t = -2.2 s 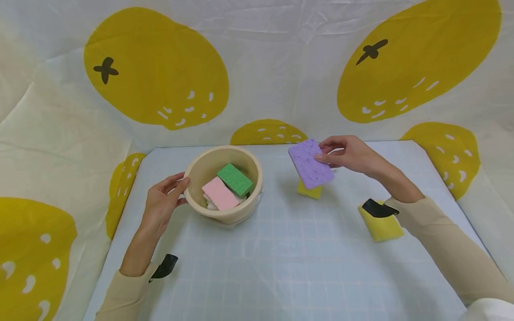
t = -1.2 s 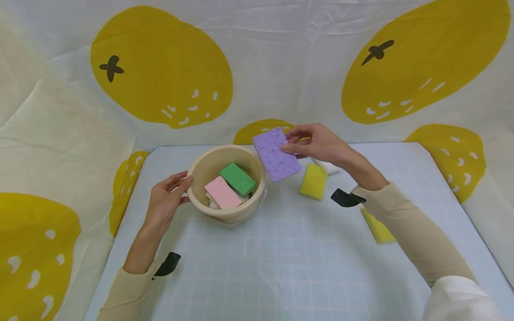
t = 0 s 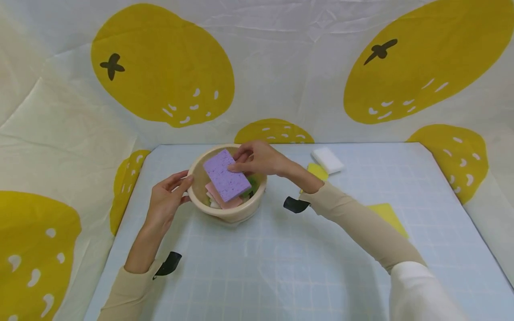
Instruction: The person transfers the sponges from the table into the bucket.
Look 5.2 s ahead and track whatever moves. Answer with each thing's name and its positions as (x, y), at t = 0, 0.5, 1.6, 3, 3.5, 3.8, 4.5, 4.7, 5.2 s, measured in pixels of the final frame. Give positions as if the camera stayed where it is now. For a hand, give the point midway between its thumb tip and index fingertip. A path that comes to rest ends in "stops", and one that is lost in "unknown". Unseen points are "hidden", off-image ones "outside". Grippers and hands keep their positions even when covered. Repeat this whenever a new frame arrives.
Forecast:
purple sponge: (226, 176) (218, 187) stops
right hand: (231, 167) (219, 179) (232, 171) (282, 154) (300, 155) (310, 154) (326, 148) (329, 149) (332, 155)

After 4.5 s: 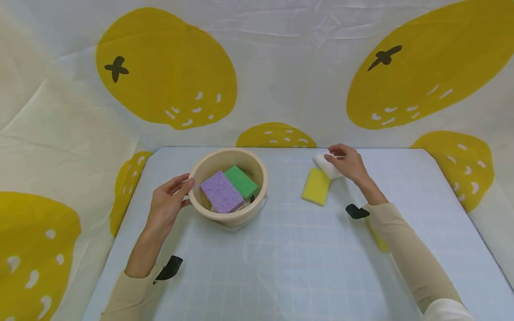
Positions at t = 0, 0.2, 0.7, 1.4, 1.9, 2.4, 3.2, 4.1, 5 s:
white sponge: (328, 166) (328, 166) (328, 165) (331, 165) (326, 162) (319, 159) (298, 151) (260, 154) (239, 168)
right hand: (329, 152) (332, 153) (335, 160) (338, 160) (333, 156) (328, 152) (306, 143) (266, 145) (241, 159)

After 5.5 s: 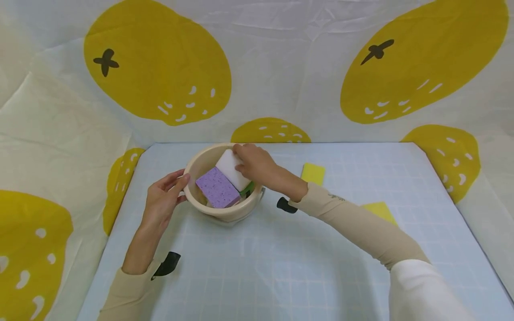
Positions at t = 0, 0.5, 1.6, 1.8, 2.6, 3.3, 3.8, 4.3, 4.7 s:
right hand: (232, 160) (237, 161) (268, 151) (277, 151) (305, 155) (320, 165) (320, 173) (320, 170) (320, 166)

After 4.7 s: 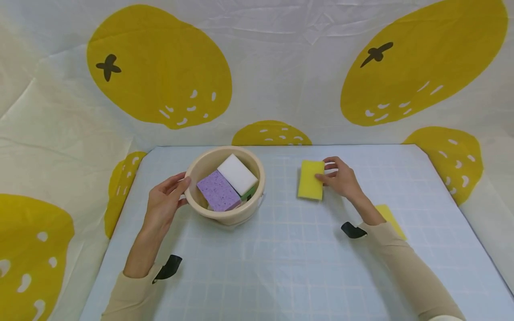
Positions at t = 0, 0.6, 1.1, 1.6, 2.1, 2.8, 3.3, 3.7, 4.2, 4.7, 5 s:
bright yellow sponge: (311, 179) (310, 174) (309, 169) (304, 163) (291, 158) (263, 159) (240, 168) (227, 178) (219, 186) stops
right hand: (321, 169) (319, 163) (317, 157) (312, 150) (298, 143) (267, 142) (243, 152) (229, 162) (218, 170) (219, 172) (230, 170)

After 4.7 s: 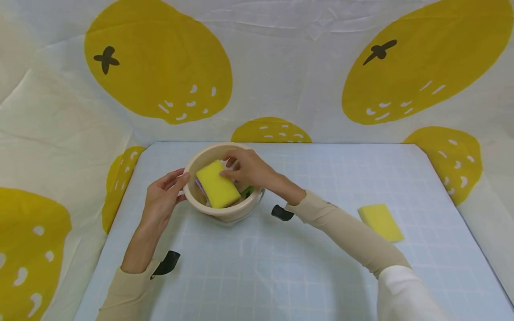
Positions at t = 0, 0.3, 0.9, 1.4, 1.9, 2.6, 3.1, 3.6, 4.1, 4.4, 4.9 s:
pale yellow square sponge: (381, 223) (381, 223) (381, 223) (381, 223) (381, 223) (381, 223) (381, 223) (381, 223) (381, 223) (381, 223) (391, 229)
right hand: (219, 169) (230, 168) (249, 166) (268, 164) (288, 166) (320, 176) (343, 187) (362, 194) (376, 202) (379, 206) (381, 209)

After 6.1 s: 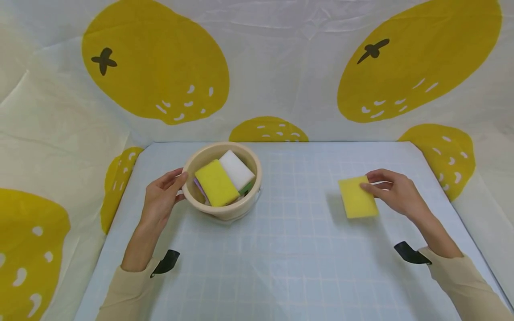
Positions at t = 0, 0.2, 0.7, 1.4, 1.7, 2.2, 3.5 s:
pale yellow square sponge: (358, 197) (354, 191) (340, 178) (319, 165) (305, 160) (283, 154) (239, 158)
right hand: (365, 182) (362, 176) (347, 162) (324, 148) (311, 145) (289, 137) (240, 141)

